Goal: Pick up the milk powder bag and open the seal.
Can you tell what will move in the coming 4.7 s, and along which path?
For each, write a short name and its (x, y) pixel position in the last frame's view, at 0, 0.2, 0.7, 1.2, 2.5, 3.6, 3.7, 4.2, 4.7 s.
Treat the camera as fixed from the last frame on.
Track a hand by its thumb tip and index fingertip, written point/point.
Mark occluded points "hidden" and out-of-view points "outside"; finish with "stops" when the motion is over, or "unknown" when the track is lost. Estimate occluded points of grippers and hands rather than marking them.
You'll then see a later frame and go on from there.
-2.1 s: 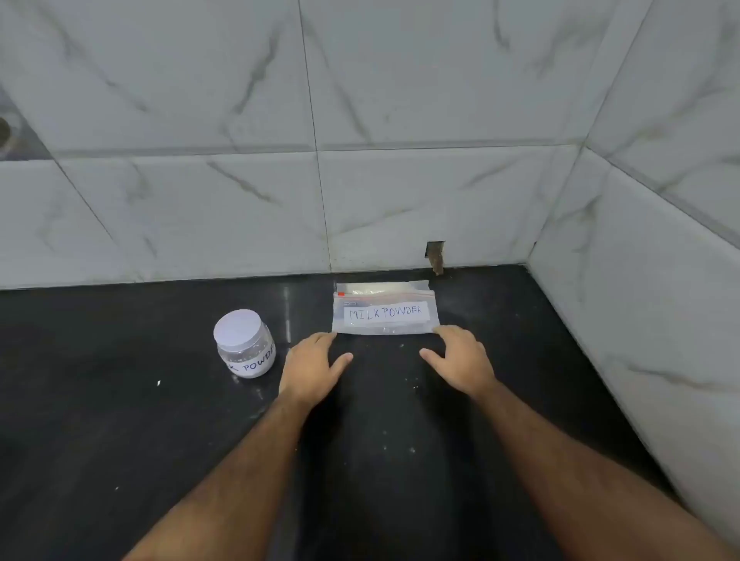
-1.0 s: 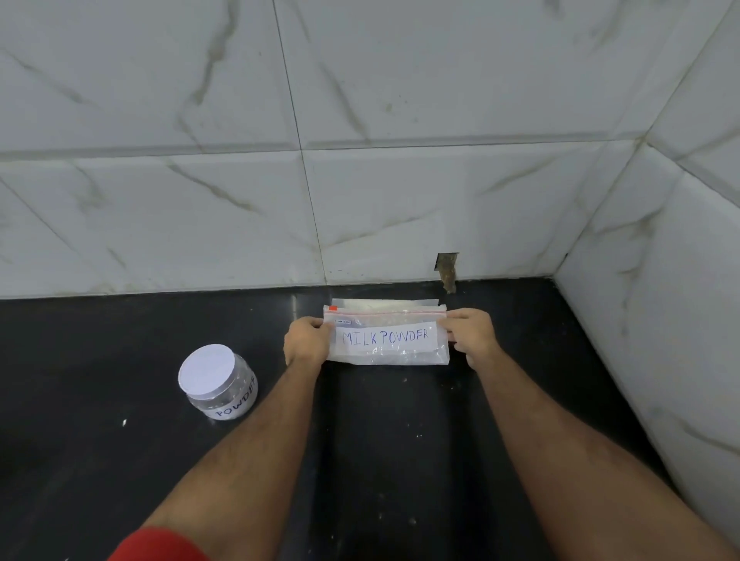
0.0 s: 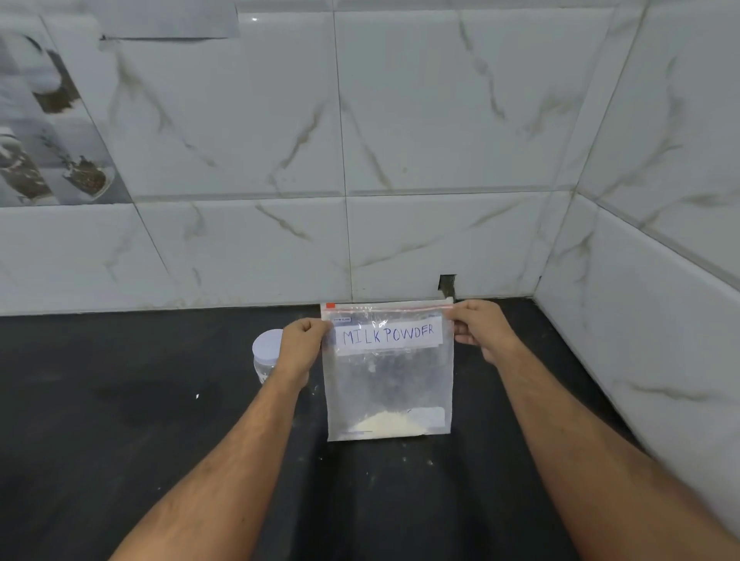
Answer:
clear zip bag labeled milk powder: (387, 370) (387, 372) (386, 372) (377, 376) (385, 374) (380, 370) (381, 371) (383, 361) (376, 360)
left hand: (329, 327)/(328, 336) (330, 321)/(334, 331) (326, 316)/(330, 316) (320, 316)/(325, 316) (316, 312)/(322, 318) (311, 313)/(315, 319) (313, 311)/(317, 318) (322, 300)/(326, 307) (316, 299)/(319, 300)
right hand: (444, 312)/(446, 315) (448, 316)/(448, 318) (403, 285)/(402, 280) (329, 313)/(330, 315) (369, 307)/(367, 314) (439, 303)/(444, 308) (444, 312)/(452, 315) (407, 305)/(407, 314) (393, 315)/(396, 320)

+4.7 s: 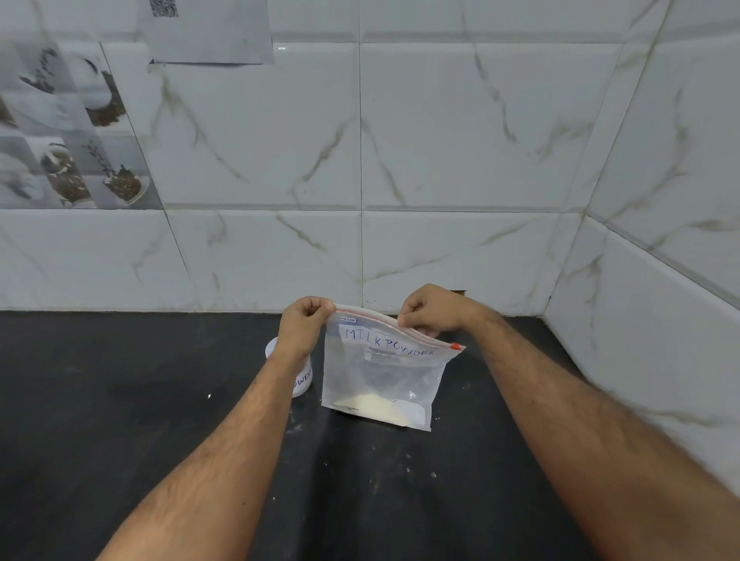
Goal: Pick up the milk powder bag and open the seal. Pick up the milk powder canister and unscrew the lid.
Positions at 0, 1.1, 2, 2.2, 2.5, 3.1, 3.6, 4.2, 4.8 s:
clear zip bag labeled milk powder: (384, 368) (392, 348) (408, 351) (408, 363) (404, 360) (401, 368) stops
clear canister labeled milk powder: (299, 377) (299, 377) (299, 377) (299, 377) (299, 377) (299, 377) (279, 373) (285, 355) (268, 349)
white round canister lid: (272, 347) (272, 347) (272, 347) (272, 347) (272, 347) (272, 347) (281, 347) (284, 322) (272, 306)
left hand: (329, 305)/(333, 307) (351, 301)/(345, 313) (409, 310)/(403, 315) (431, 323)/(415, 330) (382, 329)/(379, 333) (273, 338)/(266, 332) (263, 346)/(275, 352) (258, 320)/(274, 337) (292, 303)/(294, 301)
right hand: (402, 324)/(405, 329) (435, 295)/(433, 300) (439, 340)/(442, 346) (446, 354)/(444, 357) (459, 351)/(452, 358) (324, 367)/(329, 345) (298, 389)/(308, 359) (279, 370)/(305, 341) (262, 358)/(292, 341)

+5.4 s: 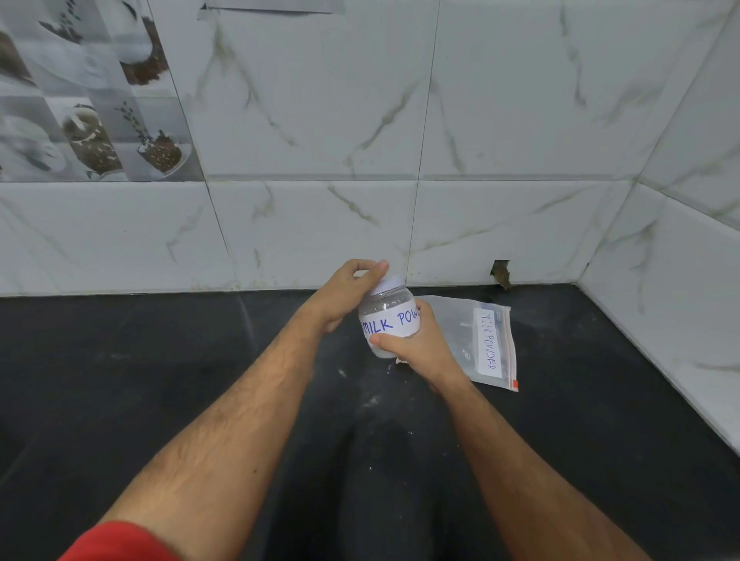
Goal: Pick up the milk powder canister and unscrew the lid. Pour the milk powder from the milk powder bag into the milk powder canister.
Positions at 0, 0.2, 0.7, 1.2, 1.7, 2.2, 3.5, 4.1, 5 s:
clear canister labeled milk powder: (390, 320) (399, 320) (406, 325) (407, 334) (406, 347) (412, 363) (375, 400) (372, 404) (385, 403)
white round canister lid: (387, 283) (394, 284) (400, 289) (401, 297) (400, 299) (387, 329) (311, 425) (293, 427) (293, 427)
left hand: (387, 263)/(380, 270) (378, 286)/(371, 274) (381, 288)/(373, 272) (393, 277)/(384, 276) (424, 302)/(410, 288) (411, 315)/(401, 329) (314, 409)/(309, 391) (339, 408)/(339, 385) (471, 343)/(468, 339)
right hand: (371, 339)/(399, 304) (382, 332)/(409, 303) (388, 341)/(416, 311) (391, 351)/(418, 320) (388, 369)/(417, 325) (397, 394)/(421, 346) (357, 435)/(384, 389) (369, 447)/(387, 380) (535, 357)/(531, 357)

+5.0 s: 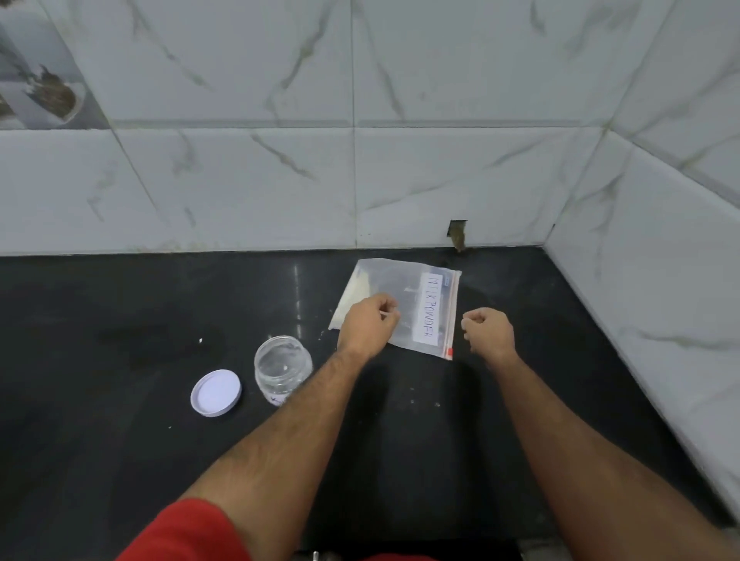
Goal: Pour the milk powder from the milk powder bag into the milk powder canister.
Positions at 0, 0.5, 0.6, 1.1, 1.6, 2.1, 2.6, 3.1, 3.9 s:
clear zip bag labeled milk powder: (402, 301) (401, 297) (401, 296) (392, 288) (396, 284) (393, 272) (379, 292) (373, 298) (365, 299)
left hand: (395, 310)/(395, 306) (423, 312)/(420, 304) (423, 311)/(419, 302) (444, 289)/(431, 280) (416, 277)/(414, 277) (355, 243)/(361, 238) (339, 264)/(336, 228) (363, 304)/(326, 298) (350, 258)/(333, 271)
right hand: (468, 325)/(462, 325) (468, 320)/(457, 319) (462, 322)/(449, 321) (459, 293)/(437, 284) (445, 282)/(442, 287) (417, 223)/(401, 226) (408, 231)/(395, 237) (385, 241)/(374, 249) (399, 233)/(393, 226)

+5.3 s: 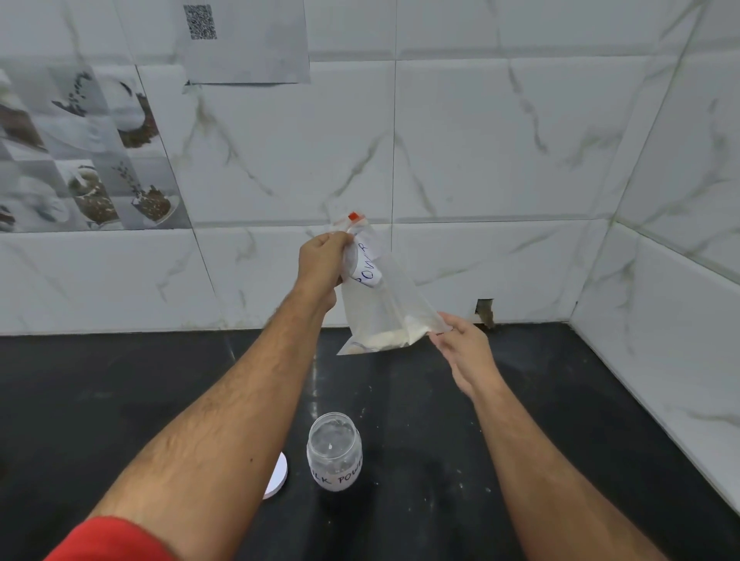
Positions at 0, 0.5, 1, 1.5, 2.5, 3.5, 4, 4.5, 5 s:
clear zip bag labeled milk powder: (382, 297) (380, 319) (379, 324) (377, 335) (420, 289) (383, 361) (378, 375) (377, 360) (376, 374)
left hand: (350, 243)/(347, 243) (323, 281)/(308, 289) (323, 285)/(314, 294) (329, 291)/(319, 299) (374, 243)/(364, 254) (316, 362)/(310, 392) (321, 392)/(312, 381) (312, 367)/(320, 381) (320, 395)/(306, 371)
right hand: (433, 338)/(430, 319) (438, 312)/(437, 320) (432, 334)/(441, 334) (427, 349)/(444, 350) (450, 336)/(401, 361) (487, 360)/(445, 341) (444, 360)/(430, 350) (434, 347)/(432, 340) (434, 353)/(448, 341)

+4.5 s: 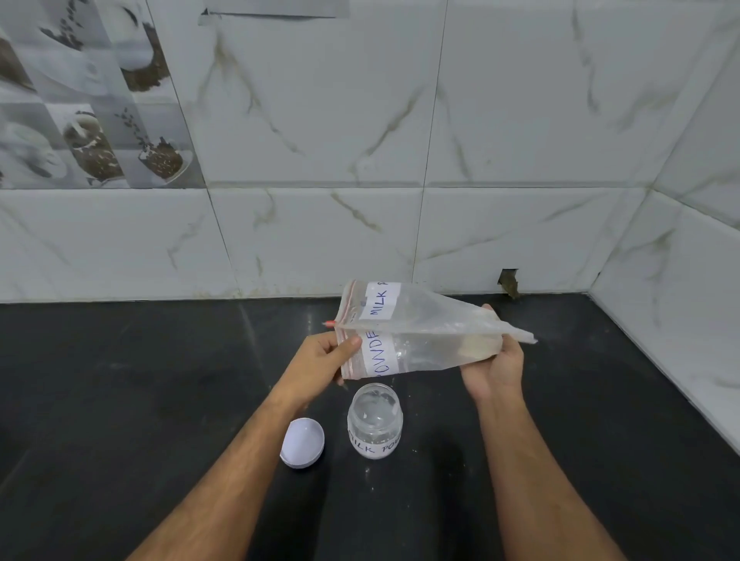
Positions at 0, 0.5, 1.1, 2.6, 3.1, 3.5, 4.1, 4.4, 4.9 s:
clear zip bag labeled milk powder: (424, 331) (420, 345) (431, 350) (422, 359) (410, 349) (411, 354) (417, 361) (424, 368) (415, 359)
left hand: (357, 338)/(364, 352) (366, 366)/(348, 342) (368, 387)/(378, 375) (356, 403)/(362, 402) (354, 409)/(363, 405) (355, 411)/(365, 405) (356, 411)/(365, 406) (353, 419)/(360, 416) (351, 416)/(358, 417)
right hand: (483, 318)/(480, 311) (479, 324)/(488, 311) (498, 324)/(505, 308) (497, 303)/(486, 294) (466, 288)/(461, 277) (472, 273)/(461, 284) (461, 294)/(454, 296) (472, 293)/(455, 311) (483, 290)/(443, 306)

